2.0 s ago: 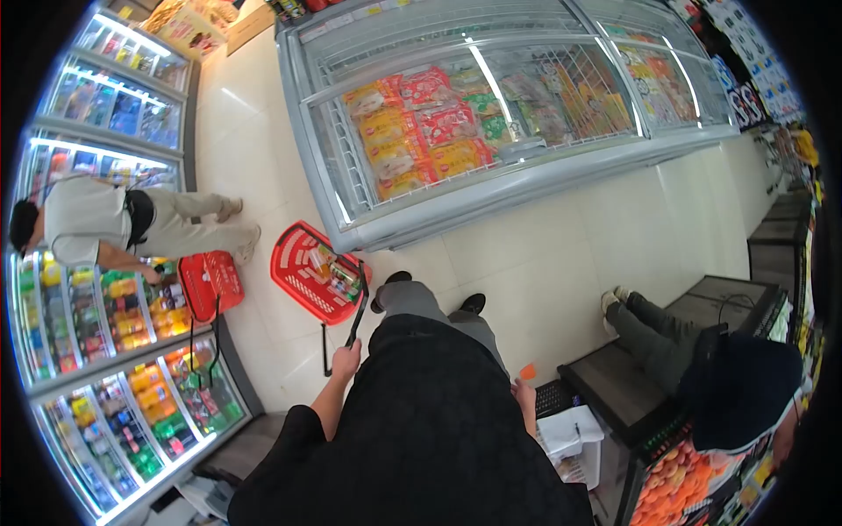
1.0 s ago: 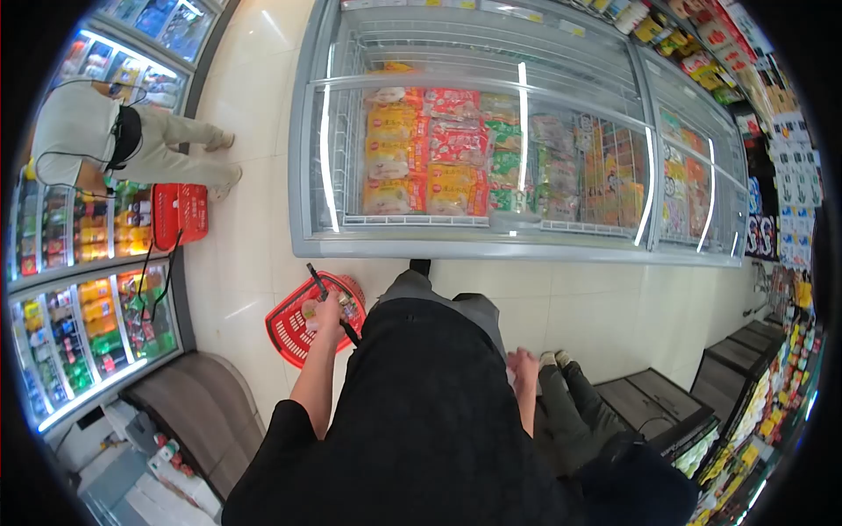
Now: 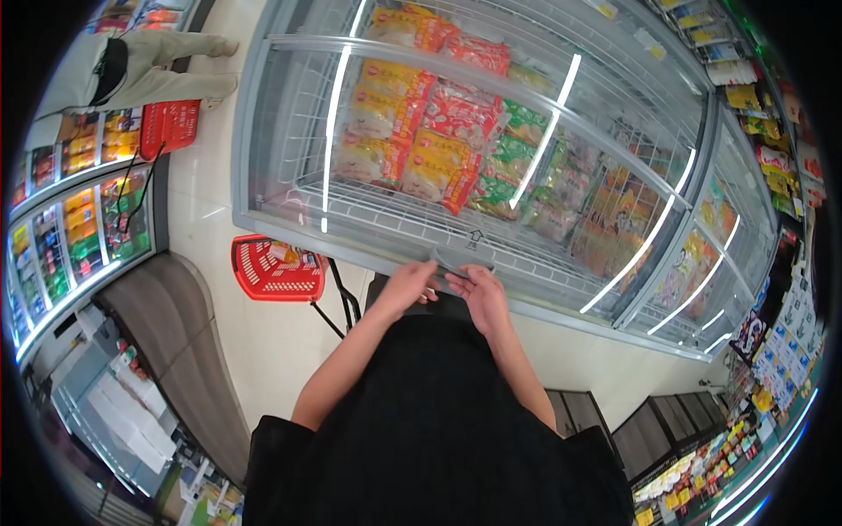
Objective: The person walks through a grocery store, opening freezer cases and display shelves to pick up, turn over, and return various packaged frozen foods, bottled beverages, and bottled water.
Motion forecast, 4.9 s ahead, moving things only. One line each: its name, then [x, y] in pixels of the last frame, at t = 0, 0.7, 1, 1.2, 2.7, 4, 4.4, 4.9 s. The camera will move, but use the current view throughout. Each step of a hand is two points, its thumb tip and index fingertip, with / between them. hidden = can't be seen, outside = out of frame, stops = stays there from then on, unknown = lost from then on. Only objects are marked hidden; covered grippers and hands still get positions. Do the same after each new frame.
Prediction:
sliding glass freezer lid: [484, 160] [521, 102] [530, 60] [492, 76] stops
yellow and red dumpling bag: [441, 171] [441, 171] [441, 171] [441, 171] [407, 240] [298, 283] [352, 289] [465, 203]
left hand: [428, 261]/[430, 273] [488, 172]/[497, 186] [489, 145]/[494, 148] [359, 203]/[358, 203] [306, 239]/[323, 223] [326, 311]/[381, 339] [317, 266]/[331, 252] [336, 199]/[330, 200]
right hand: [476, 270]/[466, 267] [526, 192]/[513, 185] [550, 128]/[538, 121] [500, 180]/[490, 171] [440, 294]/[433, 288] [315, 459]/[282, 431] [385, 413]/[389, 348] [489, 211]/[482, 207]

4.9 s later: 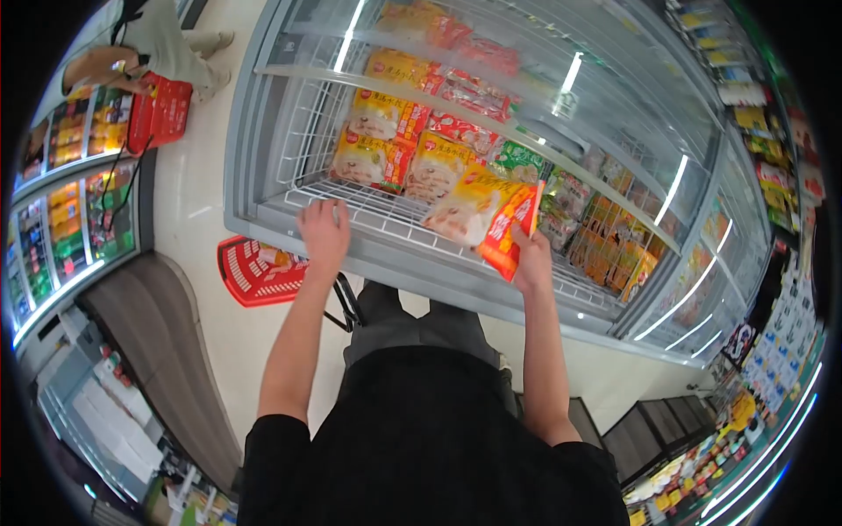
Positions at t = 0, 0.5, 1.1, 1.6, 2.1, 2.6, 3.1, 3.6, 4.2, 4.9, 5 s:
yellow and red dumpling bag: [485, 214] [447, 168] [443, 174] stops
yellow and red dumpling bag: [387, 117] [387, 117] [373, 108] [363, 119] [370, 402] [400, 509] [377, 514] outside [414, 358] [431, 126] [414, 116]
left hand: [344, 204]/[336, 204] [320, 197]/[321, 200] [318, 202]/[319, 204] [316, 200]/[318, 205] [360, 238]/[377, 235] [388, 424]/[393, 393] [327, 406]/[336, 382] [328, 475]/[318, 485] [375, 290]/[380, 284] [313, 201]/[311, 201] [313, 201]/[312, 202]
right hand: [513, 224]/[505, 219] [475, 181]/[472, 179] [437, 122]/[437, 128] [412, 123]/[415, 125] [503, 314]/[501, 288] [489, 364]/[479, 343] [464, 436]/[461, 416] outside [465, 340]/[469, 313] [449, 127]/[451, 120] [436, 117]/[436, 113]

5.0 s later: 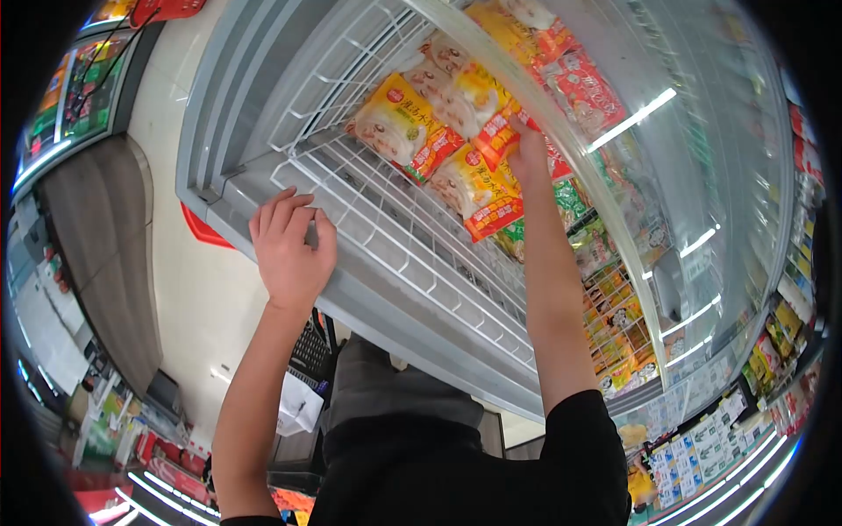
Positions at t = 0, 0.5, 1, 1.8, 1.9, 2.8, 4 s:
red shopping basket: [203, 227] [203, 227] [203, 227] [203, 227] [203, 227] [227, 254] [394, 373]
sliding glass freezer lid: [638, 138] [638, 138] [683, 198] [608, 242] [596, 240] [574, 250] [574, 250]
yellow and red dumpling bag: [492, 112] [496, 54] stops
left hand: [316, 214]/[315, 214] [318, 215]/[317, 213] [578, 328]/[598, 308] [480, 418]/[516, 413] [412, 412]/[423, 400] [318, 340]/[314, 343] [456, 446]/[453, 443]
right hand: [515, 124]/[516, 117] [491, 228]/[489, 215] [674, 366]/[698, 351] [519, 409]/[552, 404] [502, 413]/[533, 410] [478, 437]/[481, 427] [516, 434]/[515, 428]

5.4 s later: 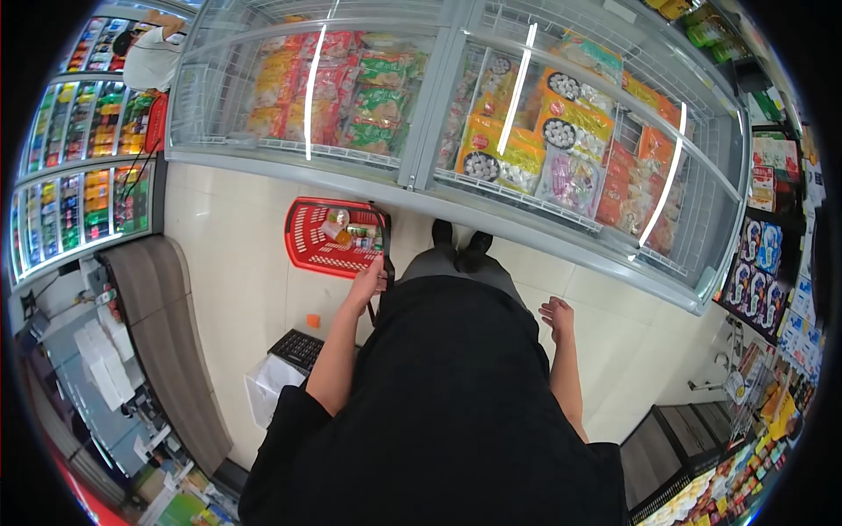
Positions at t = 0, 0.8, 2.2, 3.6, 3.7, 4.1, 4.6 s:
red shopping basket: [335, 238] [356, 240] stops
sliding glass freezer lid: [579, 145] [579, 145] [596, 106] [604, 79] stops
yellow bag of rice balls: [501, 155] [501, 155] [501, 155] [514, 127] [528, 124] [586, 201] [623, 238]
left hand: [374, 255]/[383, 280] [432, 259]/[435, 278] [550, 185]/[540, 186] [496, 182]/[492, 188] [497, 181]/[493, 188] [519, 188]/[545, 186] [593, 227]/[598, 210]
right hand: [551, 301]/[548, 299] [629, 259]/[621, 254] [674, 147]/[662, 144] [531, 156]/[529, 154] [546, 157]/[545, 153] [619, 235]/[612, 216] [659, 261]/[650, 241]

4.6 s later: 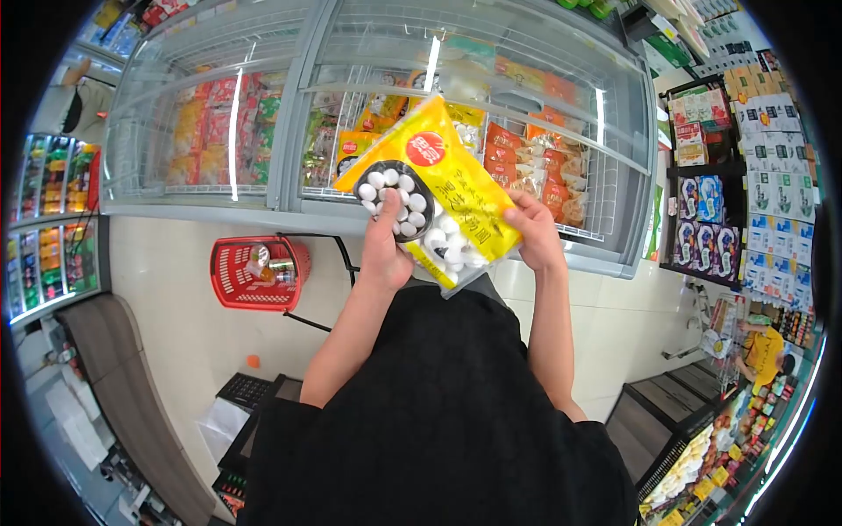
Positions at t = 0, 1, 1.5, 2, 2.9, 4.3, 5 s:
yellow bag of rice balls: [434, 195] [537, 188] [419, 159] [377, 156] [367, 157] stops
purple and white taro ball bag: [450, 165] [450, 165] [450, 165] [450, 165] [439, 168] [478, 151] [489, 136]
left hand: [391, 192]/[407, 176] [545, 225]/[571, 189] [392, 153]/[393, 147] [354, 169]/[339, 164] [392, 180]/[377, 162] [465, 120]/[473, 117] [434, 92]/[468, 95]
right hand: [503, 211]/[494, 195] [574, 190]/[548, 170] [458, 164]/[447, 165] [407, 163]/[417, 158] [454, 168]/[462, 162] [536, 197]/[517, 181] [519, 197]/[523, 174]

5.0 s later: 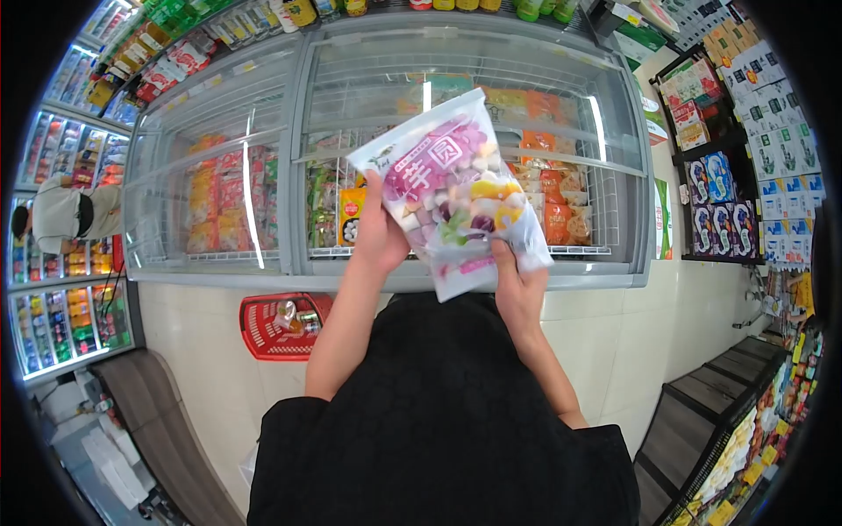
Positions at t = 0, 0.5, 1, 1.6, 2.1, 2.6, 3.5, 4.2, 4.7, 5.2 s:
purple and white taro ball bag: [450, 195] [376, 229] [447, 195] [435, 217] [442, 204] stops
orange wonton bag: [517, 216] [517, 216] [517, 216] [517, 216] [517, 216] [508, 216] [543, 200] [506, 263] [495, 267] [408, 261]
left hand: [384, 170]/[422, 160] [385, 173]/[414, 162] [345, 175]/[394, 180] [417, 219]/[414, 218] [430, 232]/[428, 212] [433, 251]/[423, 240] [444, 249]/[433, 239] [474, 251]/[483, 254] [442, 255]/[460, 258] [451, 262]/[479, 281]
right hand: [485, 249]/[487, 224] [431, 303]/[404, 287] [500, 204]/[496, 190] [469, 220]/[464, 221] [506, 226]/[504, 227] [528, 201]/[533, 191] [558, 198]/[553, 197] [554, 264]/[543, 255] [550, 262]/[538, 255] [476, 392]/[445, 346]

